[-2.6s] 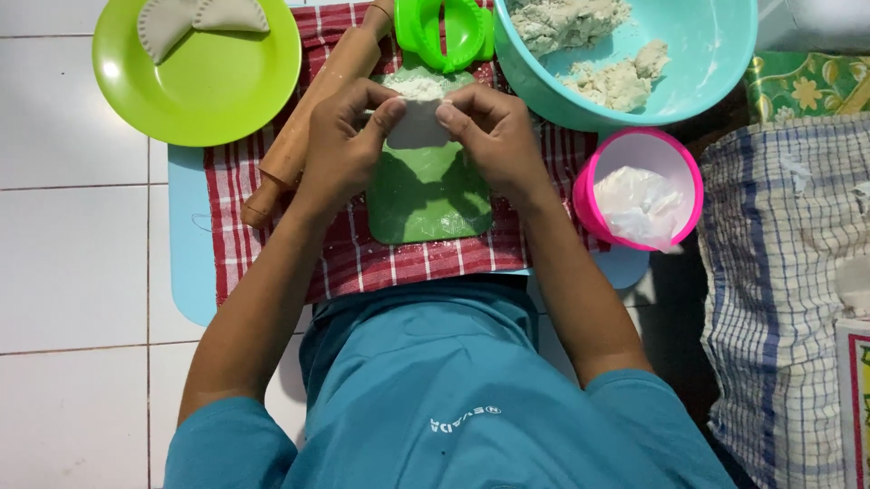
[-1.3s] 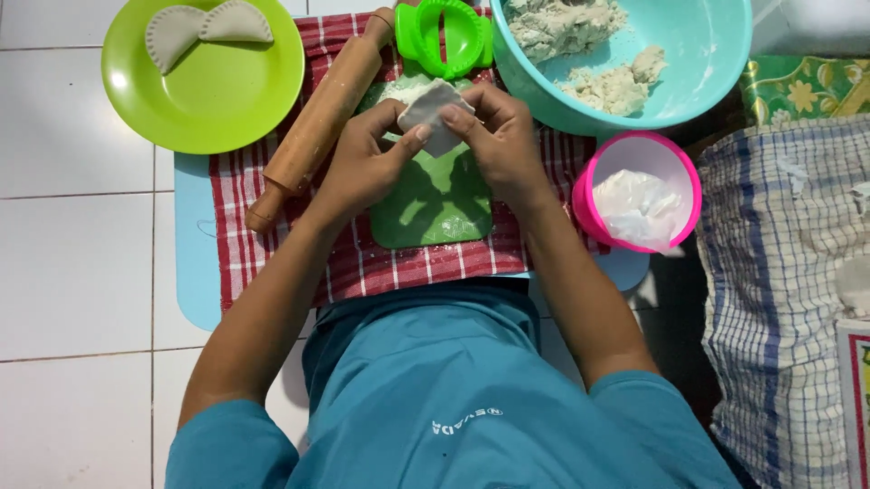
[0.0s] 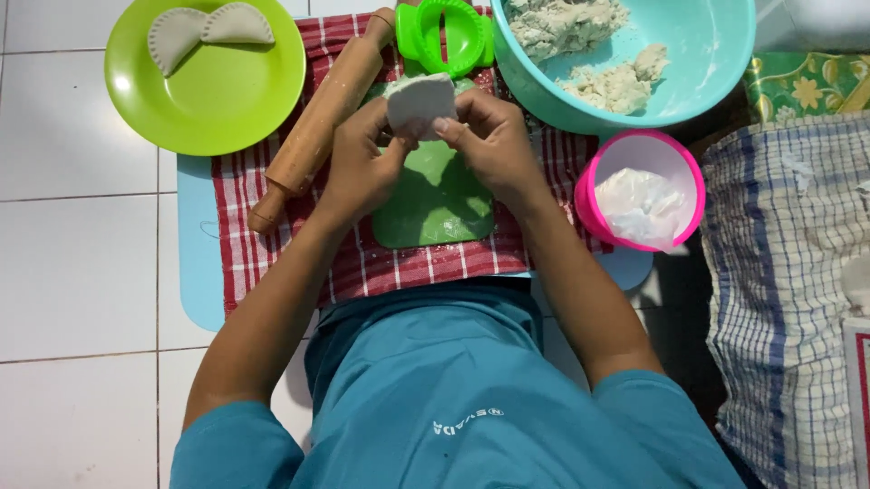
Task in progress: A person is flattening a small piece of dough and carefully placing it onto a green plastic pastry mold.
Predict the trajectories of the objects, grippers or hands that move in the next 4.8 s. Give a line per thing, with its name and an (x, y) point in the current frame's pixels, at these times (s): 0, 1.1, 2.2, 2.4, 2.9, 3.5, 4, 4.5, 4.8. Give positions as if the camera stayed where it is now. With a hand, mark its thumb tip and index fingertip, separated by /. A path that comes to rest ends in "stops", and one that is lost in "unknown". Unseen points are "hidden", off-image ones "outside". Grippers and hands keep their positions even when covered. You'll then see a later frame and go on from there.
flat piece of dough: (421, 105) (410, 109) (417, 130) (426, 122) (423, 126) (427, 133) (434, 126) (431, 120) (427, 122)
left hand: (411, 121)/(418, 127) (409, 109)/(406, 106) (421, 120)/(419, 114) (415, 119)/(419, 109) (420, 125)/(421, 102) (414, 118)/(416, 123) (427, 127)/(429, 119) (418, 124)/(430, 117) (415, 132)/(423, 123)
right hand: (425, 116)/(440, 124) (412, 145)/(425, 129) (425, 125)/(423, 120) (441, 117)/(439, 115) (439, 120)/(436, 117) (441, 115)/(443, 118) (435, 125)/(442, 131) (439, 126)/(438, 121) (436, 124)/(435, 123)

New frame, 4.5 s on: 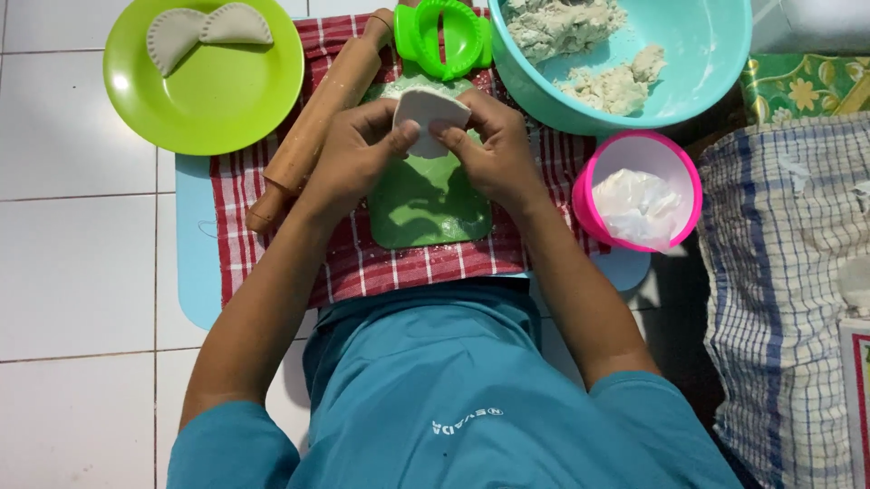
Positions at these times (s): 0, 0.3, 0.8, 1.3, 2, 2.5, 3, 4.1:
flat piece of dough: (430, 121) (425, 123) (431, 117) (428, 131) (423, 139) (426, 131) (428, 129) (420, 106)
left hand: (416, 125)/(429, 119) (413, 134)/(421, 124) (415, 132)/(423, 121) (418, 130)/(419, 131) (414, 125)/(417, 117) (420, 127)/(414, 94) (419, 125)/(414, 102) (417, 117)/(419, 108)
right hand: (437, 127)/(437, 123) (434, 126)/(434, 125) (440, 120)/(440, 122) (438, 121)/(437, 126) (433, 127)/(425, 119) (439, 117)/(438, 118) (440, 115)/(437, 116) (422, 126)/(421, 113)

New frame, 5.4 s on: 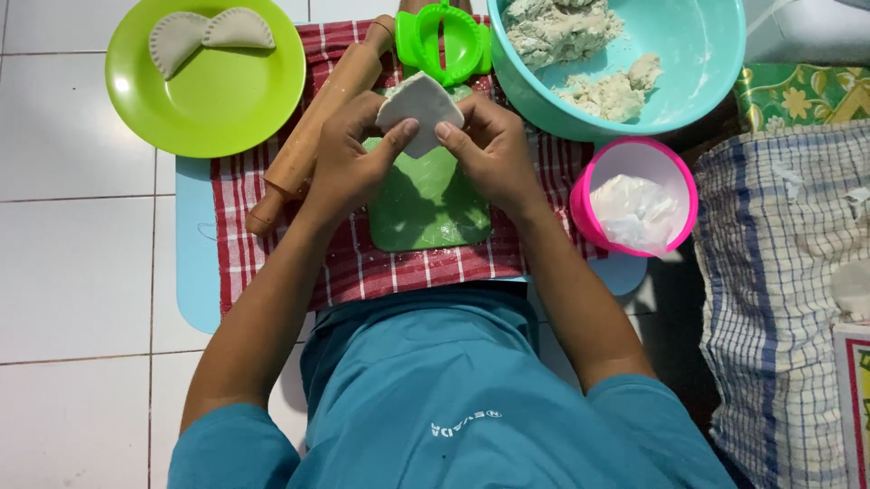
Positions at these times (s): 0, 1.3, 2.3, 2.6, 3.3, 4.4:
flat piece of dough: (419, 114) (423, 135) (422, 125) (421, 126) (423, 137) (418, 139)
right hand: (437, 129)/(440, 133) (421, 155)/(427, 143) (437, 129)/(438, 135) (426, 130)/(432, 124) (435, 125)/(434, 126) (427, 125)/(421, 121)

